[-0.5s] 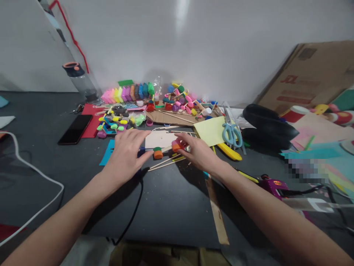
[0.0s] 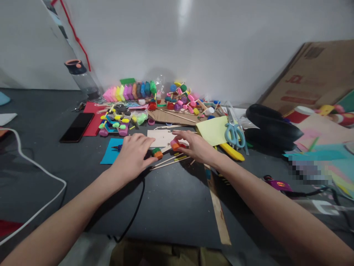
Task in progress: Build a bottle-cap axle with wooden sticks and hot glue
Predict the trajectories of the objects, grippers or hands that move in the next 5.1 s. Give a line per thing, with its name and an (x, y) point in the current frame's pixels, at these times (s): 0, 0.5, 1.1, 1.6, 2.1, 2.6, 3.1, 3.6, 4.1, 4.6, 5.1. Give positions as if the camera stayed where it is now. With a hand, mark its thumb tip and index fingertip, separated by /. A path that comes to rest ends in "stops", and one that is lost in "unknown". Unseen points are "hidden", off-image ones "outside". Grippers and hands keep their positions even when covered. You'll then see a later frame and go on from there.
bottle-cap and wooden stick axle assembly: (166, 149) (170, 161) (177, 179) stops
left hand: (156, 154)/(155, 142) (162, 167)/(163, 161) (169, 180)/(170, 176) (168, 180)/(170, 175) (168, 180)/(169, 175) (166, 181)/(169, 172) (167, 181)/(169, 175) stops
right hand: (177, 147)/(170, 134) (184, 162)/(177, 150) (191, 185)/(186, 175) (189, 185)/(186, 176) (190, 184)/(185, 177) (188, 184)/(185, 171) stops

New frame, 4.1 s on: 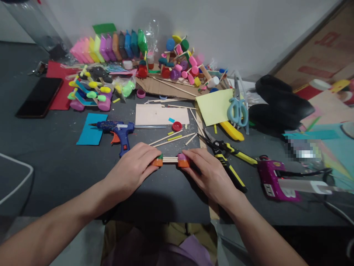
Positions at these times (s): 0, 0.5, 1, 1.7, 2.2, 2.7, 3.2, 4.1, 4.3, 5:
short wooden stick: (191, 140) (191, 140) (191, 140) (191, 140) (191, 140) (191, 140) (191, 140) (198, 134) (199, 132) (159, 123)
left hand: (159, 163)/(161, 157) (159, 163)/(161, 157) (160, 163)/(161, 157) (159, 163)/(161, 157) (161, 170)/(160, 149) (154, 163)/(157, 150) (145, 150)/(152, 146) (189, 140)/(189, 144) (190, 136)/(188, 139) (163, 131)/(158, 136)
right hand: (183, 164)/(180, 155) (183, 165)/(180, 155) (182, 165)/(180, 155) (182, 165)/(181, 155) (183, 170)/(186, 148) (197, 163)/(192, 156) (206, 159)/(198, 160) (227, 155)/(218, 158) (227, 156)/(219, 159) (205, 161)/(200, 163)

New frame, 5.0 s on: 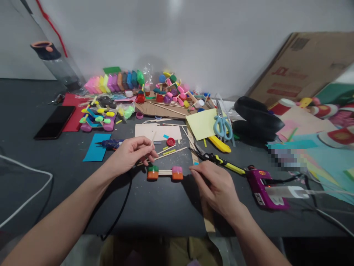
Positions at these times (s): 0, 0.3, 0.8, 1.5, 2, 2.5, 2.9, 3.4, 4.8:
short wooden stick: (153, 140) (159, 146) (161, 168) (163, 157) (163, 164) (159, 145) (156, 149) (140, 143) (145, 148)
black and yellow snips: (211, 158) (211, 158) (211, 158) (211, 158) (211, 158) (211, 162) (214, 165) (191, 147) (176, 163)
left hand: (156, 147)/(153, 151) (160, 154)/(157, 161) (166, 164)/(163, 176) (167, 163)/(163, 170) (169, 164)/(164, 173) (160, 152)/(161, 158) (159, 152)/(159, 161) (152, 146)/(149, 149) (154, 151)/(148, 150)
right hand: (193, 171)/(189, 173) (174, 164)/(169, 160) (164, 155)/(172, 164) (168, 150)/(168, 159) (166, 154)/(169, 161) (209, 171)/(215, 154) (221, 176)/(219, 158) (192, 164)/(185, 145) (182, 173)/(175, 153)

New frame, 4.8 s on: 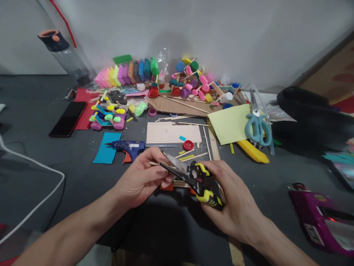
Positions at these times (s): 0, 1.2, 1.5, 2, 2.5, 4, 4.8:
short wooden stick: (159, 165) (163, 170) (164, 170) (169, 163) (168, 168) (172, 176) (174, 175)
black and yellow snips: (198, 180) (201, 184) (202, 185) (224, 165) (203, 180) (205, 186) (210, 182)
left hand: (171, 169)/(163, 167) (173, 172)/(163, 170) (175, 172)/(166, 173) (169, 160)/(167, 159) (176, 170)/(175, 170) (174, 175)/(179, 179) (174, 172)/(173, 175)
right hand: (205, 192)/(196, 166) (205, 195)/(199, 171) (206, 194)/(201, 181) (214, 177)/(217, 159) (205, 189)/(202, 167) (207, 197)/(202, 174) (209, 191)/(208, 181)

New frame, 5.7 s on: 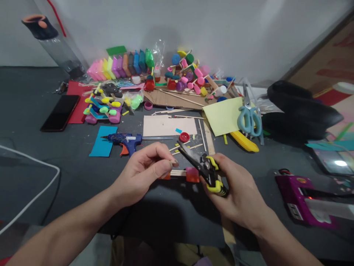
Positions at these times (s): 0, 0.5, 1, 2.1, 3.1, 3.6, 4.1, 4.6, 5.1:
short wooden stick: (173, 163) (173, 164) (164, 157) (175, 155) (183, 151) (184, 152) (184, 152) (184, 156) (184, 152)
black and yellow snips: (207, 170) (203, 173) (211, 163) (204, 168) (205, 176) (205, 176) (205, 177) (209, 177) (205, 177)
left hand: (173, 161)/(172, 165) (174, 160)/(171, 168) (171, 157)/(172, 161) (175, 156)/(172, 156) (182, 162)/(177, 169) (180, 158)/(178, 168) (182, 161)/(180, 168) (173, 154)/(178, 165) (181, 160)/(176, 168)
right hand: (206, 179)/(203, 169) (209, 182)/(204, 176) (206, 171)/(208, 160) (203, 177)/(203, 163) (201, 188)/(196, 170) (202, 188)/(198, 174) (201, 191)/(196, 170) (204, 187)/(200, 173) (202, 187)/(199, 169)

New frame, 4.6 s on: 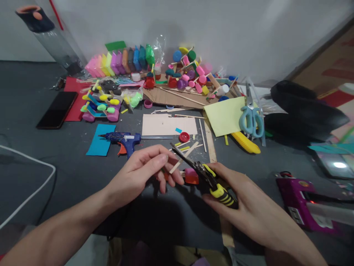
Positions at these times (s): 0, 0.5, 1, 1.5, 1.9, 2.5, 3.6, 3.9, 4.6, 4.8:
short wooden stick: (184, 157) (183, 153) (157, 134) (101, 102) (26, 84) (35, 83) (108, 98) (112, 102) (125, 109) (79, 89)
black and yellow snips: (209, 179) (204, 178) (226, 154) (222, 155) (224, 163) stops
left hand: (172, 155)/(177, 166) (180, 162)/(175, 170) (161, 140)/(160, 145) (113, 108)/(114, 116) (61, 89)/(67, 101) (60, 87)/(70, 103) (122, 110)/(122, 115) (126, 111)/(124, 115) (133, 116)/(133, 118) (102, 101)/(100, 106)
right hand: (204, 190)/(199, 175) (201, 190)/(198, 171) (222, 163)/(235, 161) (222, 159)/(233, 151) (163, 124)/(163, 129) (123, 120)/(123, 112) (220, 130)/(223, 124) (228, 133)/(232, 127) (205, 134)/(209, 133) (186, 131)/(188, 130)

